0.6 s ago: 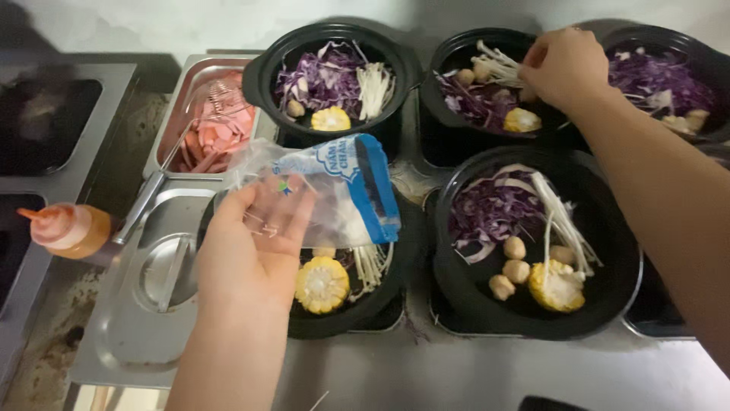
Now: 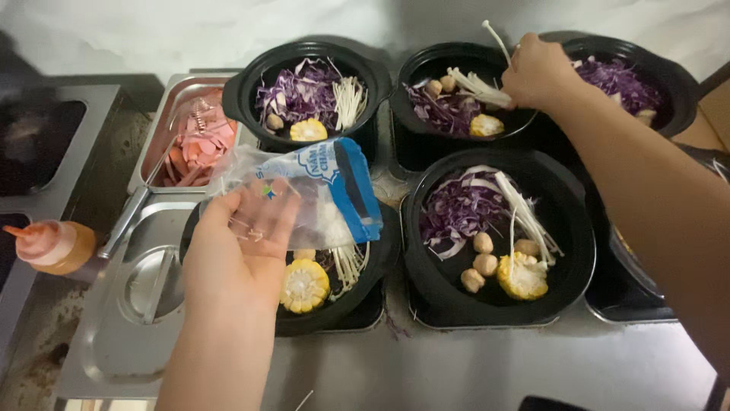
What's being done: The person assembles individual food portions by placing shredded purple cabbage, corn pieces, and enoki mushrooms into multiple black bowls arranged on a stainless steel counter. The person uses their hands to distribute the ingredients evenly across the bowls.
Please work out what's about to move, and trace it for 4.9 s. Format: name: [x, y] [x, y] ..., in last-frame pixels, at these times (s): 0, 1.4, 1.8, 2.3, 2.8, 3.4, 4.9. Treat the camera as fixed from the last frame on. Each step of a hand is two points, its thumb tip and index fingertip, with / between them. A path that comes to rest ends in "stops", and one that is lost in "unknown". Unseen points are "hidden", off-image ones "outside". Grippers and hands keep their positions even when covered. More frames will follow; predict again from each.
clear and blue plastic mushroom bag: [299, 196] [361, 193] [348, 200] [329, 247] outside outside outside
small bunch of white enoki mushrooms: [502, 48] [602, 109] [612, 108] hidden hidden hidden hidden
left hand: [233, 195]/[245, 186] [304, 185]/[313, 182] [283, 198]/[297, 194] [254, 246]/[265, 249] outside/[218, 400] outside outside
right hand: [506, 76]/[525, 61] [620, 103]/[636, 102] [650, 123]/[660, 117] [582, 213]/[586, 193] outside outside outside

